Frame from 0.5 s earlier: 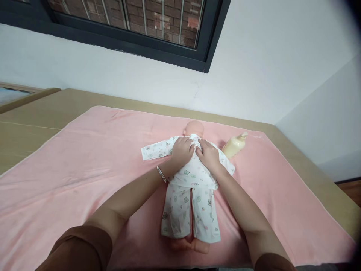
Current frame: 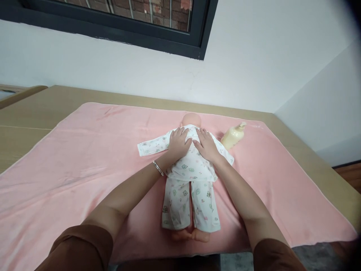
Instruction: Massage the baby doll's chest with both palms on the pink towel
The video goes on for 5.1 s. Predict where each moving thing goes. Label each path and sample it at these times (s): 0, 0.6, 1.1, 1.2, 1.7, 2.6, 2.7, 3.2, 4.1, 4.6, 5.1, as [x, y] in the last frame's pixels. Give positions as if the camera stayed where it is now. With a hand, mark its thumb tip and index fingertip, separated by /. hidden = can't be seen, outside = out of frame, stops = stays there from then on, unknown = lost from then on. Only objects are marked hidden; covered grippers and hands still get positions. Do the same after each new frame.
right hand: [194, 140]/[196, 129] [197, 138]/[196, 130] [198, 140]/[195, 132] [199, 140]/[196, 133] [197, 140]/[196, 129] [197, 140]/[198, 134] [198, 140]/[198, 138] [198, 140]/[197, 130] stops

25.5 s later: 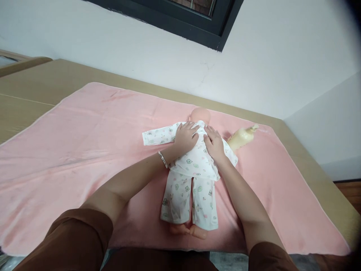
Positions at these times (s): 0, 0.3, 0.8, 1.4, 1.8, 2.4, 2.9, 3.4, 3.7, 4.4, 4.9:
left hand: [195, 133]/[200, 127] [194, 133]/[199, 130] [195, 133]/[199, 127] [194, 133]/[198, 127] [194, 133]/[199, 130] [195, 129]/[197, 122] [194, 128]/[195, 121] [197, 129]/[197, 120] [238, 131]/[239, 127] [235, 128]/[242, 136] [215, 126]/[224, 130]
right hand: [205, 136]/[202, 127] [207, 136]/[203, 131] [204, 135]/[203, 128] [205, 136]/[202, 127] [207, 136]/[202, 130] [210, 131]/[209, 122] [199, 137]/[200, 125] [207, 132]/[207, 121] [257, 125]/[255, 112] [253, 127]/[246, 126] [255, 128]/[249, 127]

